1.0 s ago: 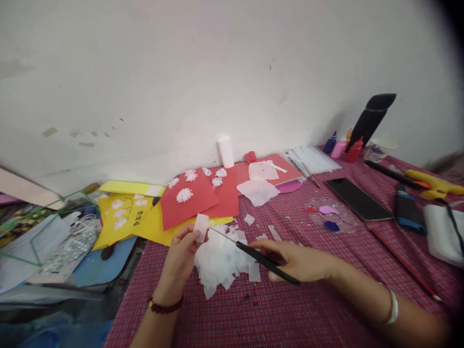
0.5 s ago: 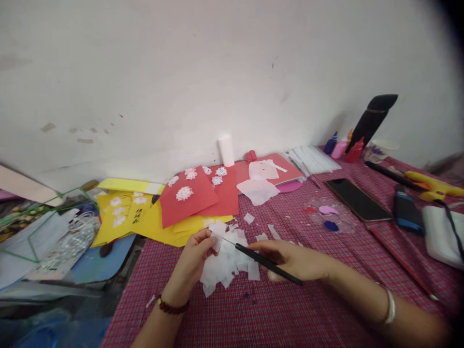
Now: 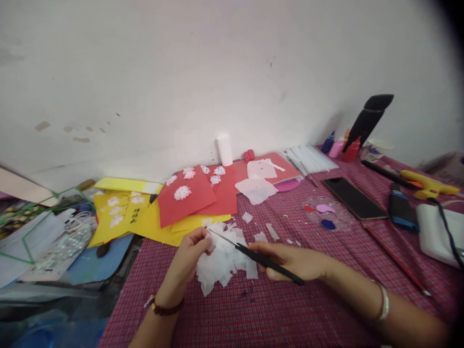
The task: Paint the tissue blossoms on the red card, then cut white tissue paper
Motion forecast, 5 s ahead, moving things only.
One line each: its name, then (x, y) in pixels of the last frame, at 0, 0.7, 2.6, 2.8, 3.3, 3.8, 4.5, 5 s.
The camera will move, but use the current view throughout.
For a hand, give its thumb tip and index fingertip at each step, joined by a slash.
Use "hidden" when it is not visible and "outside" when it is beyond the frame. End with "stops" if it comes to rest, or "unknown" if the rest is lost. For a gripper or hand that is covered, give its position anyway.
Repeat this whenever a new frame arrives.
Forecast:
black-handled scissors: (257, 257) (318, 186) (279, 208) stops
white tissue sheet: (256, 189) (256, 189) (176, 204) (158, 204) (144, 204) (140, 215) (232, 225) (240, 235)
left hand: (213, 242)/(210, 243) (223, 218)/(224, 220) (156, 216)/(158, 203) (135, 217)/(138, 206) (131, 218)/(135, 210) (75, 229)/(110, 215) (218, 273)/(220, 261) (231, 239)/(233, 230)
right hand: (264, 278)/(245, 259) (340, 199)/(299, 192) (272, 220)/(269, 221) (261, 224)/(260, 226) (236, 222)/(232, 226) (191, 254)/(183, 256) (251, 220)/(233, 211) (257, 232)/(245, 222)

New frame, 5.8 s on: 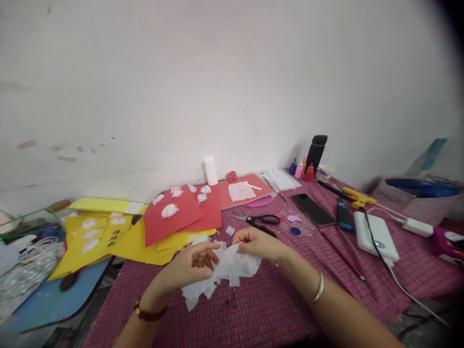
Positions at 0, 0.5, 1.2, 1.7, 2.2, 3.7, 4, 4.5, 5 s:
black-handled scissors: (257, 221) (257, 221) (257, 221) (257, 221) (257, 221) (254, 221) (252, 221) (240, 231) (224, 262)
white tissue sheet: (231, 261) (233, 259) (220, 247) (218, 243) (218, 242) (187, 229) (185, 229) (173, 227) (171, 229)
left hand: (212, 273)/(221, 247) (219, 256)/(225, 252) (208, 244)/(210, 234) (200, 245)/(197, 242) (183, 229)/(200, 226) (188, 236)/(180, 236) (179, 232)/(172, 232) (173, 229)/(169, 222) (169, 229)/(168, 222)
right hand: (232, 253)/(234, 253) (233, 239)/(236, 244) (231, 240)/(231, 248) (236, 237)/(232, 241) (235, 237)/(230, 236) (267, 230)/(253, 219) (264, 226)/(253, 218) (239, 243)/(228, 223) (230, 276)/(216, 269)

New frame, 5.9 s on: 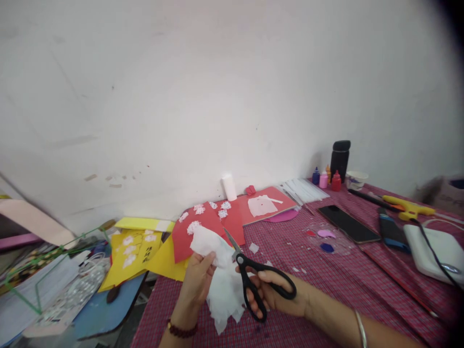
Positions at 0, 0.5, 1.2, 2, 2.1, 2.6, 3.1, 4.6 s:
black-handled scissors: (254, 274) (253, 272) (252, 274) (254, 268) (254, 267) (260, 256) (248, 281) (249, 276)
white tissue sheet: (213, 247) (214, 245) (221, 248) (227, 251) (228, 251) (211, 248) (204, 247) (213, 245)
left hand: (218, 250)/(216, 242) (214, 251)/(209, 247) (223, 249)/(225, 248) (230, 255)/(233, 253) (233, 256)/(236, 254) (208, 248)/(208, 240) (200, 244)/(197, 240) (220, 252)/(213, 237)
right hand: (259, 274)/(244, 282) (257, 278)/(244, 276) (260, 272)/(241, 277) (260, 266)/(247, 273) (260, 266)/(248, 273) (264, 267)/(253, 256) (255, 303)/(241, 284) (252, 292)/(242, 279)

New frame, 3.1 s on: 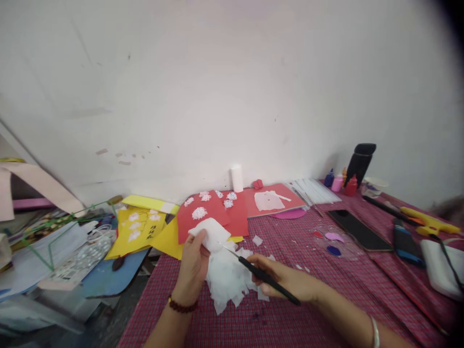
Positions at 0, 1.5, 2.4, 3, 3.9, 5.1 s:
black-handled scissors: (257, 272) (257, 267) (256, 269) (256, 268) (256, 269) (277, 236)
white tissue sheet: (211, 233) (220, 232) (222, 234) (227, 238) (230, 243) (237, 223)
left hand: (208, 229)/(204, 225) (227, 240)/(220, 224) (218, 233)/(220, 226) (230, 241)/(229, 236) (232, 243)/(230, 240) (246, 223)/(246, 209)
right hand: (261, 293)/(245, 272) (258, 282)/(246, 268) (252, 283)/(247, 269) (258, 282)/(248, 273) (258, 278)/(250, 277) (277, 244)/(269, 230)

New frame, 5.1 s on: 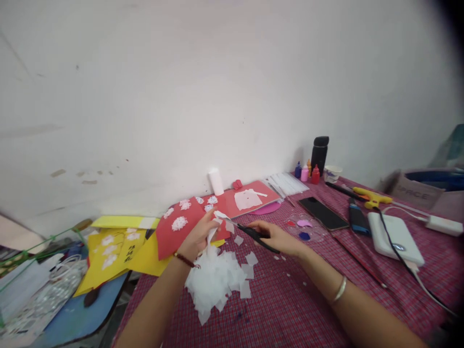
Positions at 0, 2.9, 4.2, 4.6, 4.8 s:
white tissue sheet: (215, 228) (237, 236) (246, 229) (258, 218) (259, 221)
long white tissue strip: (223, 217) (264, 224) stops
left hand: (222, 226)/(222, 212) (236, 214)/(240, 215) (246, 223)/(243, 230) (216, 213)/(213, 213) (223, 216)/(216, 207)
right hand: (252, 242)/(245, 229) (239, 233)/(242, 239) (245, 229)/(249, 230) (261, 214)/(261, 215) (260, 215)/(260, 217)

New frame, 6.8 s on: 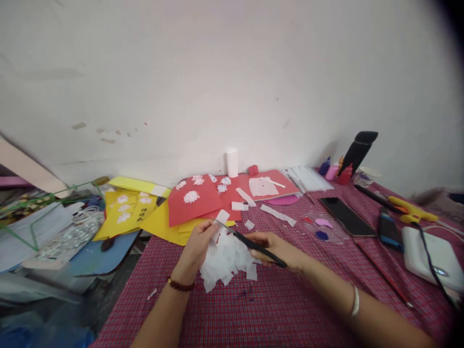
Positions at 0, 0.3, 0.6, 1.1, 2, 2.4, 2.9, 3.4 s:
white tissue sheet: (220, 223) (221, 229) (209, 218) (221, 222) (210, 221) (214, 223) (216, 222) (221, 225)
left hand: (223, 224)/(219, 234) (220, 231)/(221, 228) (210, 225)/(208, 211) (221, 228)/(217, 211) (210, 221)/(203, 206) (216, 226)/(211, 210) (217, 227)/(212, 213) (222, 230)/(218, 216)
right hand: (249, 255)/(239, 244) (251, 252)/(243, 245) (256, 257)/(244, 242) (254, 258)/(243, 249) (254, 264)/(245, 252) (256, 261)/(245, 253) (253, 262)/(244, 252) (251, 261)/(245, 253)

